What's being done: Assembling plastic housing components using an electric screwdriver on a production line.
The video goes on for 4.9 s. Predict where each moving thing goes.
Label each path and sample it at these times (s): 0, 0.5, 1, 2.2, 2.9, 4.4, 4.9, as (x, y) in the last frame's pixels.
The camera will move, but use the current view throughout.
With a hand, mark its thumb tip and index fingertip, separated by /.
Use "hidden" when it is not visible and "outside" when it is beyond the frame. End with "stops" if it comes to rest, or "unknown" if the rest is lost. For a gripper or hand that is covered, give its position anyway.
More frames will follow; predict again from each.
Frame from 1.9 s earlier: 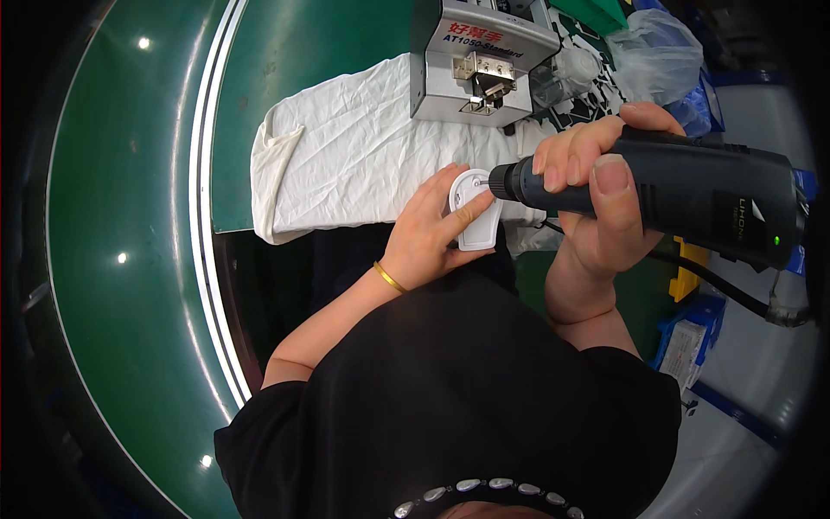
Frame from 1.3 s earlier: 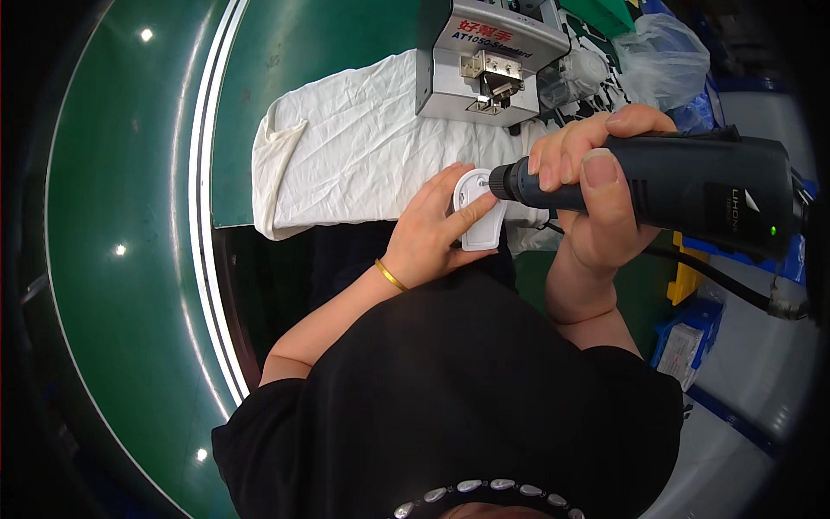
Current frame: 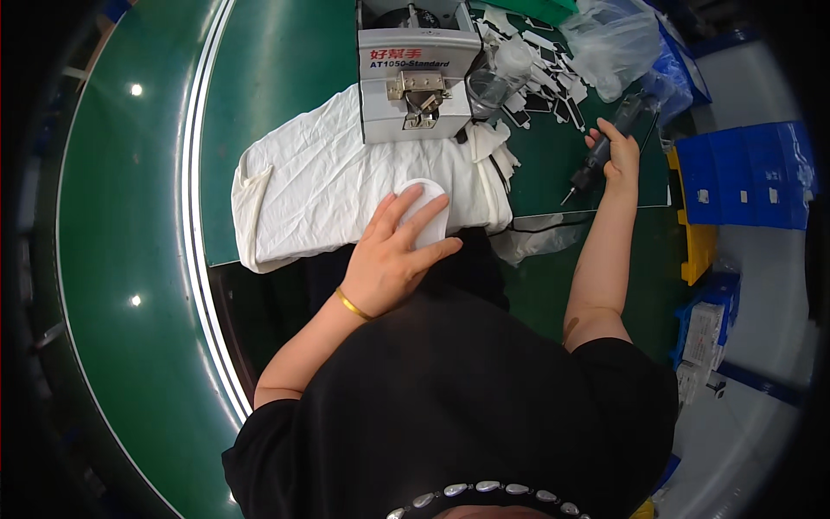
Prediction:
black electric screwdriver: (607, 143) (584, 135) (591, 137) stops
white toilet-shaped plastic housing: (423, 214) (328, 211) (139, 199) (161, 72) stops
white toilet-shaped plastic housing: hidden hidden (264, 505) (178, 351) (423, 209) (426, 223) hidden
white battery cover: hidden hidden hidden hidden hidden (528, 139) (478, 179)
left hand: (425, 255)/(452, 243) (311, 223)/(296, 190) (179, 183)/(163, 197) (160, 328)/(164, 317) (387, 222)/(382, 196) (440, 261)/(409, 180) unknown
right hand: (597, 116)/(604, 119) (582, 110)/(593, 109) (585, 105)/(607, 92) (415, 200)/(408, 178) (454, 222)/(419, 177) (521, 144)/(541, 122) (497, 167)/(494, 129)

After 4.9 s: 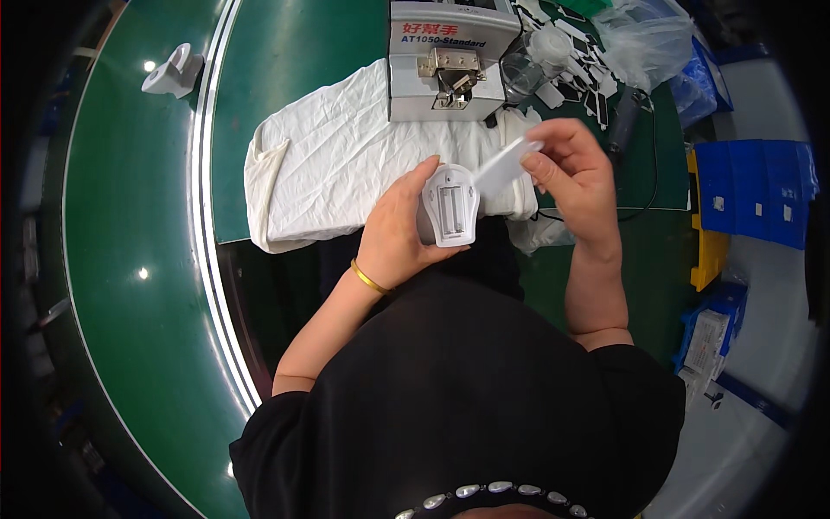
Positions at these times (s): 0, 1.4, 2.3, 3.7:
black electric screwdriver: (622, 123) (622, 123) (638, 141) (571, 126)
white toilet-shaped plastic housing: hidden (448, 222) (435, 203) (436, 201)
white battery cover: (506, 166) (452, 242) (440, 214) (443, 214)
right hand: (527, 157)/(527, 117) (456, 220)/(448, 175) (640, 122)/(628, 102) (477, 127)/(509, 39)

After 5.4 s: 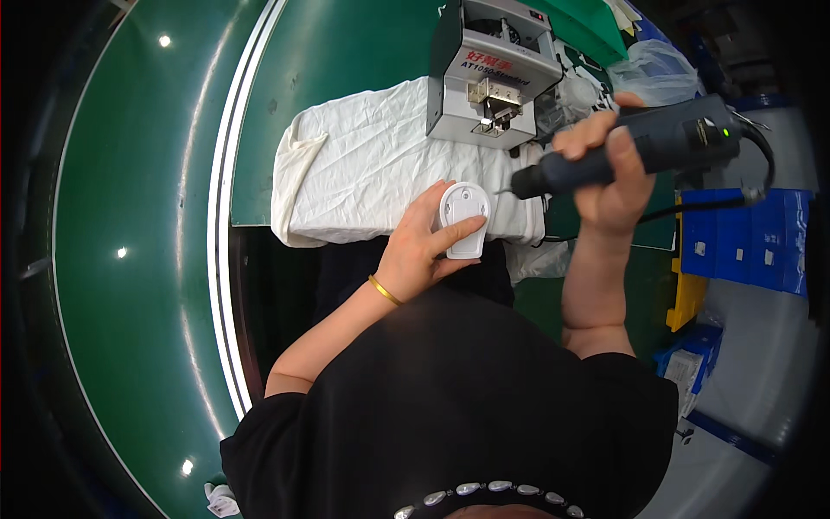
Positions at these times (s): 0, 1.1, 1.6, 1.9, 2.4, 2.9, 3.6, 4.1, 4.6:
white toilet-shaped plastic housing: (463, 221) (444, 213) (434, 179) (426, 172) (188, 93) (193, 67) stops
white toilet-shaped plastic housing: (220, 500) (220, 500) (220, 500) (220, 500) (220, 500) (220, 500) (178, 435) (454, 177) (483, 215)
white battery cover: (464, 234) (437, 211) hidden hidden hidden hidden hidden hidden hidden
left hand: (466, 261)/(482, 220) (448, 237)/(451, 192) (390, 172)/(397, 153) (406, 190)/(396, 141) (201, 102)/(184, 105) (183, 174)/(158, 175) (161, 408)/(155, 406) (422, 144)/(433, 119) (497, 267)/(515, 169)
right hand: (614, 139)/(613, 91) (611, 144)/(625, 144) (435, 225)/(441, 167) (429, 209)/(431, 159) (424, 191)/(421, 172) (430, 185)/(423, 169) (427, 196)/(420, 182) (440, 243)/(495, 171) (535, 166)/(531, 156)

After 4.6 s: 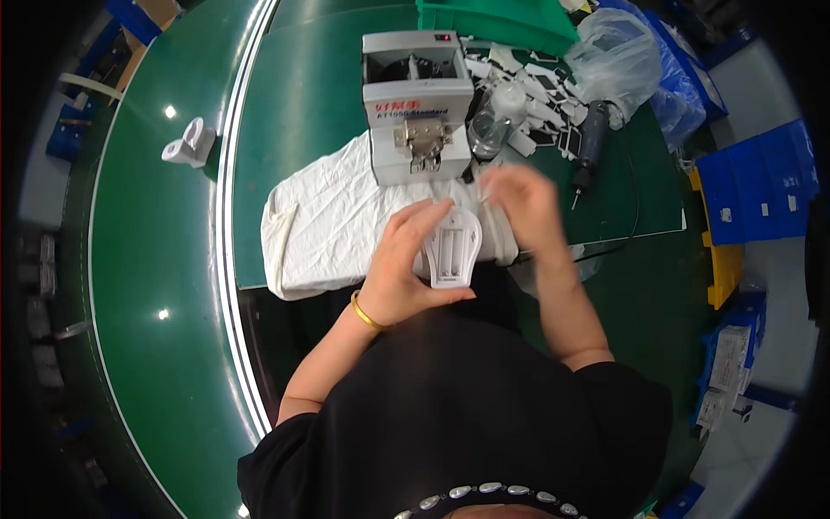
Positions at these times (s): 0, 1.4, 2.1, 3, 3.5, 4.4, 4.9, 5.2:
black electric screwdriver: (590, 147) (590, 147) (590, 147) (597, 146) (611, 145) (450, 47) (515, 166) (493, 178)
white toilet-shaped plastic housing: (450, 247) hidden (435, 273) (430, 259) (426, 263) (426, 266) (429, 258) (433, 259)
white battery cover: hidden (435, 267) (440, 290) (432, 267) (431, 270) (434, 276) (435, 270) (440, 272)
right hand: (489, 189)/(487, 178) (437, 256)/(434, 236) (443, 270)/(440, 218) (586, 138)/(615, 137) (612, 141)/(602, 107) (402, 70)/(434, 22) (447, 177)/(470, 109) (428, 198)/(447, 134)

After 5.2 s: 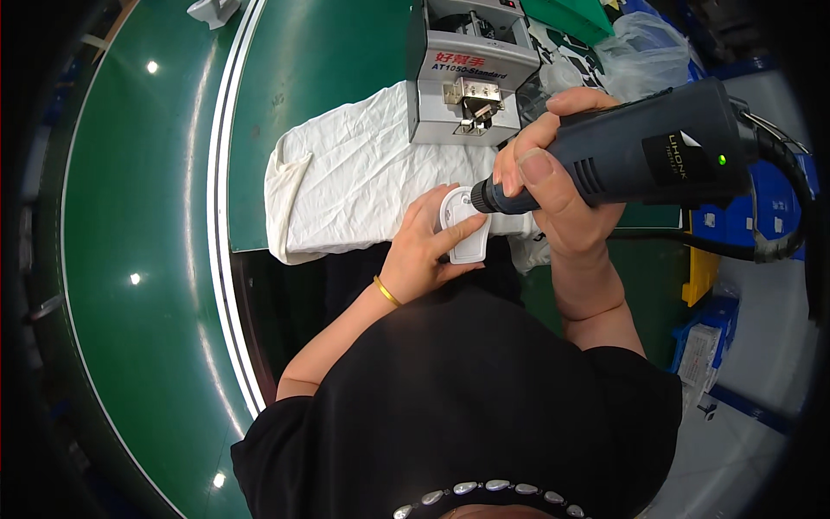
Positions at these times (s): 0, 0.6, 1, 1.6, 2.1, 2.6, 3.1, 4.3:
black electric screwdriver: (620, 153) (587, 140) (581, 124) (634, 133) (608, 144) (608, 143) (624, 137) (624, 137)
white toilet-shaped plastic housing: (466, 224) (465, 225) (464, 223) (460, 216) (285, 150) (176, 164) (174, 120) (174, 120)
white toilet-shaped plastic housing: hidden hidden hidden hidden hidden outside outside (434, 205)
left hand: (472, 265)/(484, 219) (474, 265)/(486, 218) (473, 264)/(485, 217) (449, 259)/(478, 245) (279, 179)/(251, 164) (198, 178)/(175, 188) (178, 428)/(170, 443) (406, 237)/(463, 182)
right hand: (520, 157)/(550, 97) (505, 152)/(526, 99) (503, 143)/(521, 87) (619, 110)/(627, 112) (602, 127)/(604, 122) (610, 124)/(624, 122) (561, 118)/(566, 99) (481, 237)/(487, 164)

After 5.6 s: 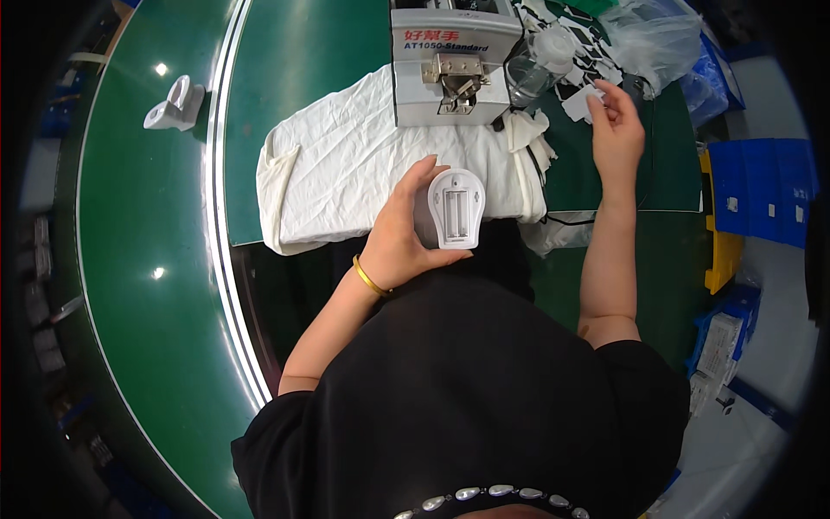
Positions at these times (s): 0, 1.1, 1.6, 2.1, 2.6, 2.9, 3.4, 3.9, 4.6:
black electric screwdriver: (630, 93) (630, 93) (630, 93) (630, 93) (614, 119) (637, 107) outside (516, 20) (534, 141)
white toilet-shaped plastic housing: (454, 209) (461, 221) (467, 235) (467, 235) (462, 214) (466, 215) (466, 205) (475, 202) (474, 201)
white battery cover: (580, 103) (465, 225) (474, 251) (477, 244) (475, 221) (471, 221) (453, 213) stops
left hand: (463, 254)/(431, 158) (470, 266)/(440, 174) (464, 242)/(434, 175) (481, 277)/(458, 180) (485, 258)/(440, 172) (484, 257)/(439, 175) (485, 252)/(450, 176) (484, 241)/(487, 201) (482, 240)/(485, 199)
right hand: (581, 103)/(590, 84) (475, 209)/(472, 165) (474, 240)/(469, 182) (481, 221)/(476, 169) (604, 108)/(621, 105) (637, 108)/(621, 66) (515, 52)/outside outside (519, 132)/(536, 64)

